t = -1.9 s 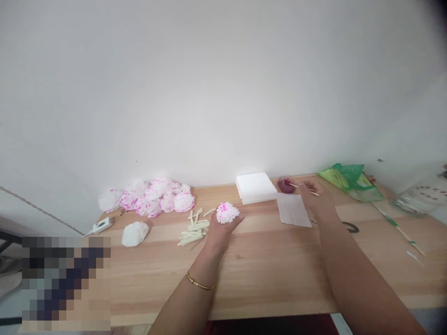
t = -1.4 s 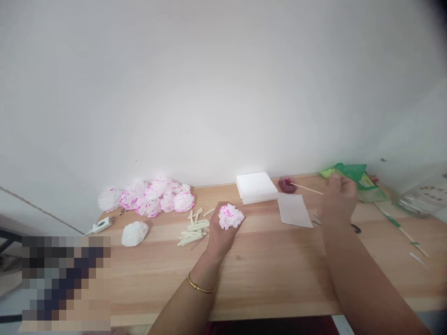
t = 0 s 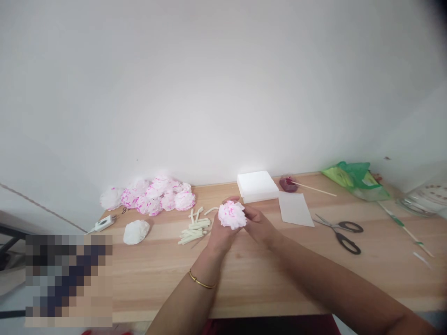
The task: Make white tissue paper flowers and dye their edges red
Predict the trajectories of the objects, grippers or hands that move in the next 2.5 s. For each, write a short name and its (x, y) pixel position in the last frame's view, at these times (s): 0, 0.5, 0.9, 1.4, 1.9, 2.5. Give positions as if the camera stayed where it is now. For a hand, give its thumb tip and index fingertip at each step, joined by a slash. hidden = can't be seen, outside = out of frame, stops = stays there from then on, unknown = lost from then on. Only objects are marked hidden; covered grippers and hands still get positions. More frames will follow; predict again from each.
white tissue flower with pink-dyed edges: (232, 215) (241, 210) (242, 215) (245, 219) (243, 211) (245, 210)
left hand: (249, 223)/(237, 199) (245, 222)/(230, 202) (260, 234)/(229, 196) (256, 230)/(244, 203) (250, 223)/(233, 198) (249, 219)/(239, 200)
right hand: (238, 216)/(232, 215) (245, 213)/(240, 208) (243, 218)/(239, 214) (246, 221)/(237, 216) (246, 217)/(237, 207) (249, 213)/(240, 205)

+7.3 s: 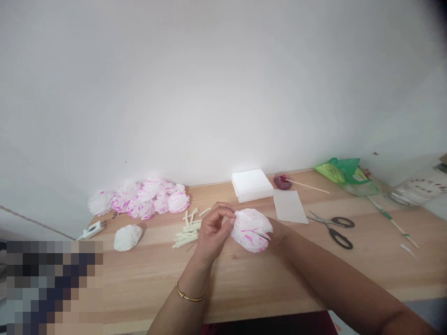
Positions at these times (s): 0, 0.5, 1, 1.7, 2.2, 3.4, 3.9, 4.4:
white tissue flower with pink-dyed edges: (252, 230) (245, 217) (238, 217) (238, 217) (237, 219) (244, 215) (247, 213) (236, 212)
left hand: (234, 220)/(235, 220) (250, 240)/(244, 213) (242, 227)/(246, 222) (242, 228)/(245, 222) (230, 217)/(233, 216) (254, 252)/(230, 195) (243, 224)/(243, 206) (234, 214)/(233, 203)

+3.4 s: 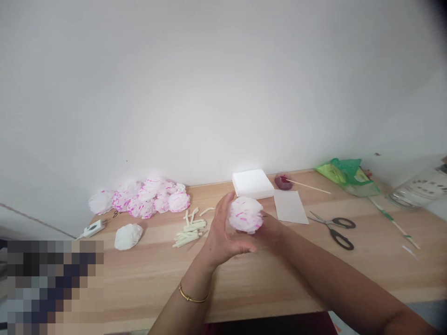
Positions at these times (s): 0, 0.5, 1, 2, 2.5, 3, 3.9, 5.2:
white tissue flower with pink-dyed edges: (245, 215) (247, 213) (237, 212) (129, 192) hidden hidden hidden hidden
left hand: (255, 252)/(230, 195) (244, 224)/(244, 206) (235, 214)/(234, 203) (122, 182)/(121, 182) (122, 186)/(117, 186) (130, 190)/(131, 189) (233, 206)/(232, 205) (234, 208)/(233, 206)
right hand: (245, 215)/(234, 213) (247, 217)/(236, 215) (243, 208)/(238, 217) (241, 210)/(238, 220) (241, 211)/(237, 221) (240, 212)/(237, 222) (260, 189)/(261, 197) (270, 186)/(267, 180)

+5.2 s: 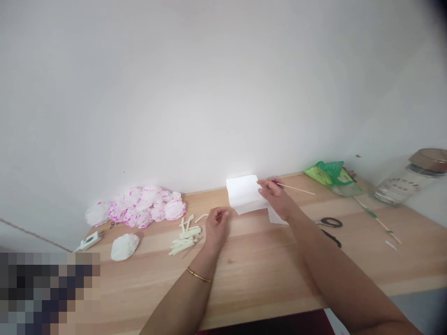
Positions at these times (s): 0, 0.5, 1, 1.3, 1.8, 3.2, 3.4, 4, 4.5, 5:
white tissue paper sheets: (247, 197) (247, 202) (246, 206) (242, 207) (243, 203) (235, 225) (240, 216) (230, 218) (233, 220) (235, 225)
left hand: (228, 213)/(227, 211) (235, 210)/(231, 204) (237, 207)/(231, 214) (237, 209)/(233, 213) (238, 212)/(233, 215) (219, 216)/(220, 211) (218, 212)/(216, 206) (224, 209)/(222, 208) (222, 209)/(224, 207) (226, 212)/(225, 208)
right hand: (259, 191)/(258, 185) (257, 195)/(253, 191) (254, 196)/(251, 192) (255, 196)/(253, 194) (259, 163)/(258, 166) (239, 204)/(232, 210) (247, 199)/(242, 198) (235, 218)/(235, 210) (243, 204)/(241, 203) (241, 207)/(232, 211)

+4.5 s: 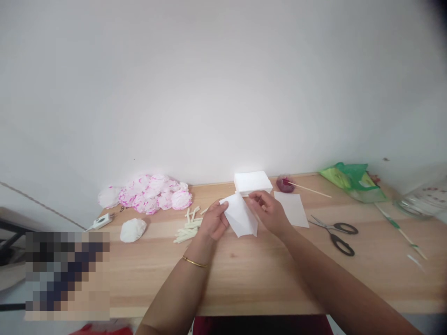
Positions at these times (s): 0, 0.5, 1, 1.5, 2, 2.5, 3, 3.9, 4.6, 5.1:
white tissue paper sheets: (240, 215) (241, 220) (244, 223) (245, 216) (245, 211) (245, 210) (246, 211) (244, 212) (245, 216) (229, 207)
left hand: (229, 203)/(231, 201) (233, 206)/(232, 202) (236, 208)/(234, 203) (233, 204)/(226, 198) (226, 201)/(225, 198) (234, 209)/(221, 200) (231, 203)/(226, 202) (229, 202)/(221, 197) (244, 211)/(244, 207) (230, 202)/(230, 198)
right hand: (251, 200)/(248, 199) (249, 202)/(239, 206) (249, 203)/(246, 211) (250, 201)/(250, 205) (253, 199)/(254, 204) (254, 198)/(255, 204) (254, 198)/(256, 204) (253, 200)/(254, 205) (252, 201)/(251, 206) (312, 225)/(310, 225)

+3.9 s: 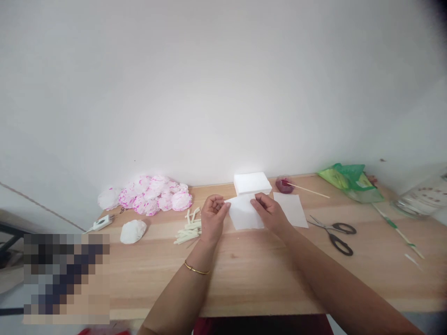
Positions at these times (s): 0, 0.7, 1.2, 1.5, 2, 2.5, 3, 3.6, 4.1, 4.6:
white tissue paper sheets: (244, 212) (245, 216) (229, 208) (226, 208) (227, 208) (223, 205) stops
black-handled scissors: (333, 233) (333, 233) (333, 233) (335, 238) (334, 250) (266, 211) (251, 208) (250, 210) (250, 213) (251, 214)
left hand: (229, 203)/(222, 198) (244, 211)/(244, 208) (230, 203)/(230, 199) (229, 203)/(227, 199) (230, 204)/(228, 200) (225, 201)/(222, 198) (223, 200)/(219, 198) (224, 199)/(219, 201) (223, 198)/(219, 203) (229, 203)/(227, 202)
right hand: (253, 201)/(254, 206) (252, 202)/(251, 207) (311, 225)/(310, 225) (341, 236)/(336, 228) (345, 254)/(330, 241) (268, 216)/(259, 206) (256, 226)/(243, 213) (261, 220)/(242, 224) stops

